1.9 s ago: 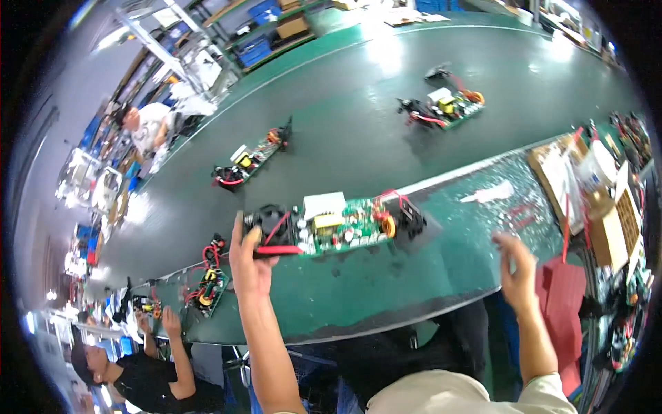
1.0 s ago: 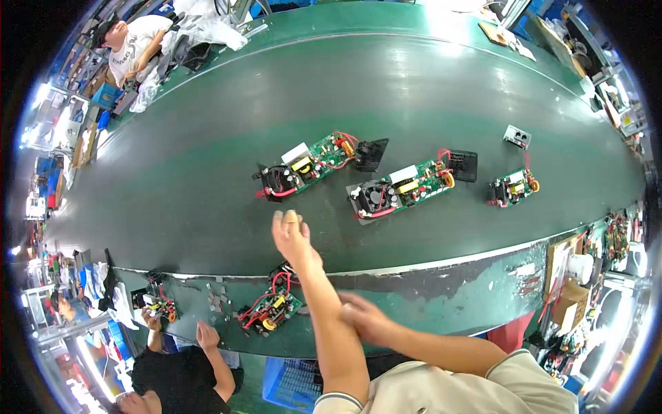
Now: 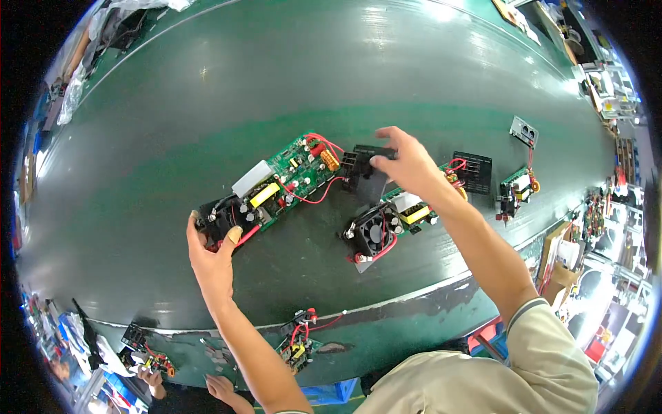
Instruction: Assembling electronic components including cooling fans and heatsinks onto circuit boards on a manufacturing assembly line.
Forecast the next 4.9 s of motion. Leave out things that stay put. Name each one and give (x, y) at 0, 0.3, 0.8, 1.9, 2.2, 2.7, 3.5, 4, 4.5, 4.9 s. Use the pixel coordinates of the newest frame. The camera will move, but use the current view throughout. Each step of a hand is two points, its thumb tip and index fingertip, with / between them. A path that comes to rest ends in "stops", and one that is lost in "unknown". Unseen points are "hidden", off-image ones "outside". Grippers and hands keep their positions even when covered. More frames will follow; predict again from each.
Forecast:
green circuit board with fan and black end panel: (271, 191) (266, 187) (259, 206) (368, 347) (434, 341) stops
green circuit board with fan and black end panel: (518, 189) (518, 189) (518, 189) (518, 189) (518, 189) (518, 189) (472, 212) (485, 280) (470, 270) (476, 274)
left hand: (235, 228)/(199, 211) (222, 221)/(186, 194) (172, 241)/(134, 216) (331, 373)/(294, 361) (418, 289)/(377, 271) (473, 336)/(470, 312) (450, 236)/(423, 208) (460, 294)/(445, 274) (456, 321)/(448, 313) (463, 365)/(465, 350)
right hand: (374, 159)/(380, 132) (375, 109)/(374, 91) (364, 124)/(373, 124) (465, 302)/(460, 291) (501, 248)/(498, 235) (488, 185)/(493, 160) (531, 161)/(524, 151) (535, 236)/(532, 230) (520, 222)/(517, 216) (522, 227)/(520, 221)

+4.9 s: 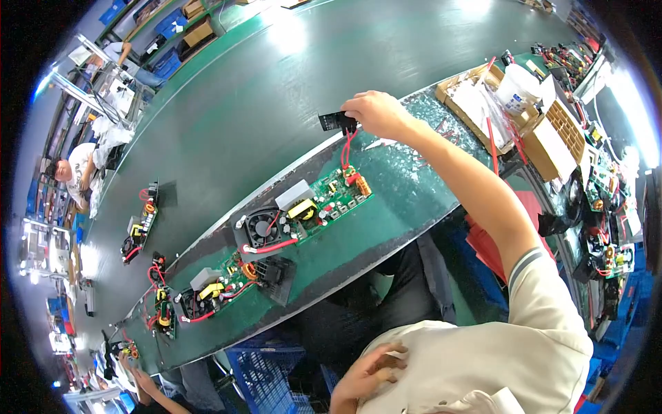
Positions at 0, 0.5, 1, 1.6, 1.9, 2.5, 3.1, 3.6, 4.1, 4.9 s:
thin red and black connector wire: hidden hidden hidden (435, 143) (448, 123) (465, 115) (318, 170) (234, 101) (250, 154) (338, 211)
left hand: (389, 374)/(399, 347) (386, 344)/(385, 317) (424, 315)/(427, 296) (354, 256)/(346, 227) (407, 325)/(416, 299) (384, 221)/(377, 193) (295, 198)/(293, 184) (200, 143)/(200, 131) (227, 186)/(204, 173) (299, 234)/(283, 217)
right hand: (352, 116)/(348, 113) (409, 106)/(400, 88) (439, 148)/(430, 141) (446, 135)/(443, 129) (471, 107)/(467, 101) (461, 117)/(457, 112) (432, 186)/(433, 181) (305, 301)/(284, 290) (327, 329)/(318, 321) (331, 218)/(324, 215)

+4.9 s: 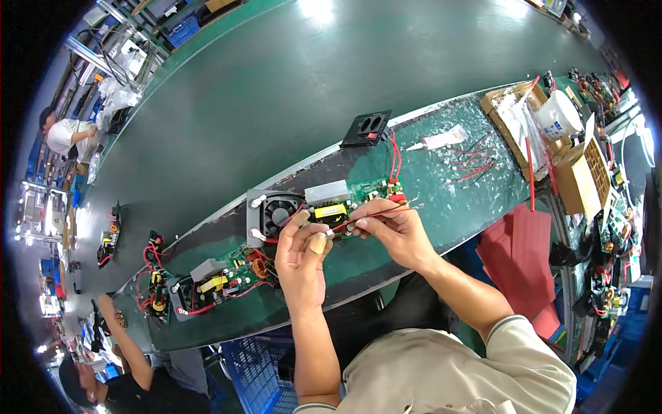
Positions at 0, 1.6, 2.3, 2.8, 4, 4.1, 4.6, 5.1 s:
thin red and black connector wire: (369, 215) (367, 198) (369, 199) (362, 193) (370, 188) (365, 185) (366, 206) (333, 179)
left hand: (323, 236)/(304, 213) (361, 252)/(349, 211) (358, 251)/(347, 209) (359, 242)/(346, 212) (357, 198)/(358, 189) (353, 194)/(349, 176) (367, 210)/(369, 199) (326, 153)/(329, 152)
right hand: (361, 221)/(353, 217) (364, 202)/(358, 193) (364, 204)/(359, 195) (360, 201)/(355, 191) (388, 190)/(382, 182) (391, 180)/(384, 177) (382, 205)/(376, 197) (323, 318)/(310, 336)

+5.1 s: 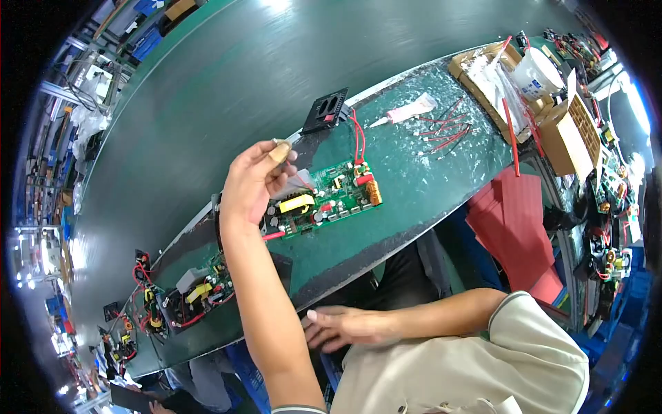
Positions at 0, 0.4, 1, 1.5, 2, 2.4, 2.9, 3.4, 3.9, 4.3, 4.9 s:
thin red and black connector wire: (293, 174) (297, 172) (306, 189) (324, 187) (319, 164) (303, 179) (297, 185) (308, 182) (307, 181) (310, 183) (310, 185)
left hand: (281, 148)/(285, 147) (288, 147)/(292, 144) (290, 183)/(291, 172) (316, 185)/(314, 172) (313, 173)/(313, 159) (304, 169)/(300, 157) (295, 183)/(292, 171) (306, 182)/(305, 170) (310, 185)/(307, 173) (309, 190)/(308, 177) (313, 187)/(310, 177)
right hand: (308, 315)/(300, 333) (305, 357)/(300, 391) (322, 221)/(293, 240) (332, 218)/(325, 192) (331, 163)/(330, 157) (346, 85)/(315, 80) (357, 108)/(355, 101) (394, 112)/(408, 91) (356, 112)/(368, 106) (397, 116)/(382, 102) (345, 115)/(349, 94)

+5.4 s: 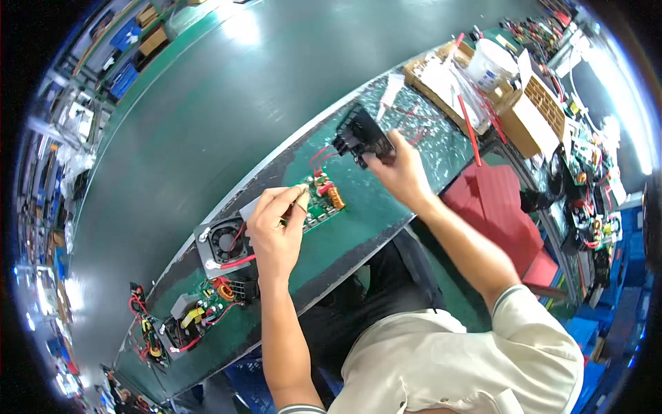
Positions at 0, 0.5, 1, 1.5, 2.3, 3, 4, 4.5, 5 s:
thin red and black connector wire: (304, 199) (327, 186) (326, 182) (322, 185) (328, 202) (320, 188) (312, 181) stops
left hand: (305, 199)/(304, 186) (321, 188)/(327, 172) (317, 193)/(324, 175) (321, 190)/(321, 182) (325, 207)/(322, 164) (318, 192)/(318, 179) (308, 183)/(309, 171) stops
right hand: (365, 153)/(377, 136) (359, 172)/(361, 150) (345, 178)/(341, 162) (341, 189)/(340, 162) (334, 207)/(341, 203) (365, 197)/(380, 175) (335, 178)/(331, 164) (335, 180)/(329, 155) (329, 186)/(324, 165)

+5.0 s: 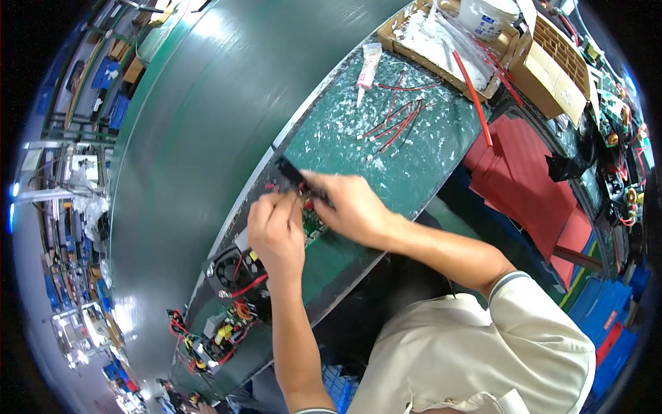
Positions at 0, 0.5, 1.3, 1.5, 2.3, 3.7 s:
green circuit board with fan and black end panel: (264, 247) (283, 231) (272, 237) (276, 233) (262, 245) (262, 245)
long red stick: (474, 97) (474, 97) (474, 97) (474, 97) (468, 102) (484, 45)
left hand: (294, 205)/(290, 194) (309, 241)/(274, 201) (306, 225)/(258, 198) (309, 220)/(262, 192) (394, 347)/(395, 328) (450, 345)/(461, 327)
right hand: (315, 199)/(305, 177) (333, 223)/(311, 185) (319, 216)/(306, 191) (322, 213)/(310, 188) (470, 110)/(460, 98) (471, 52)/(472, 50)

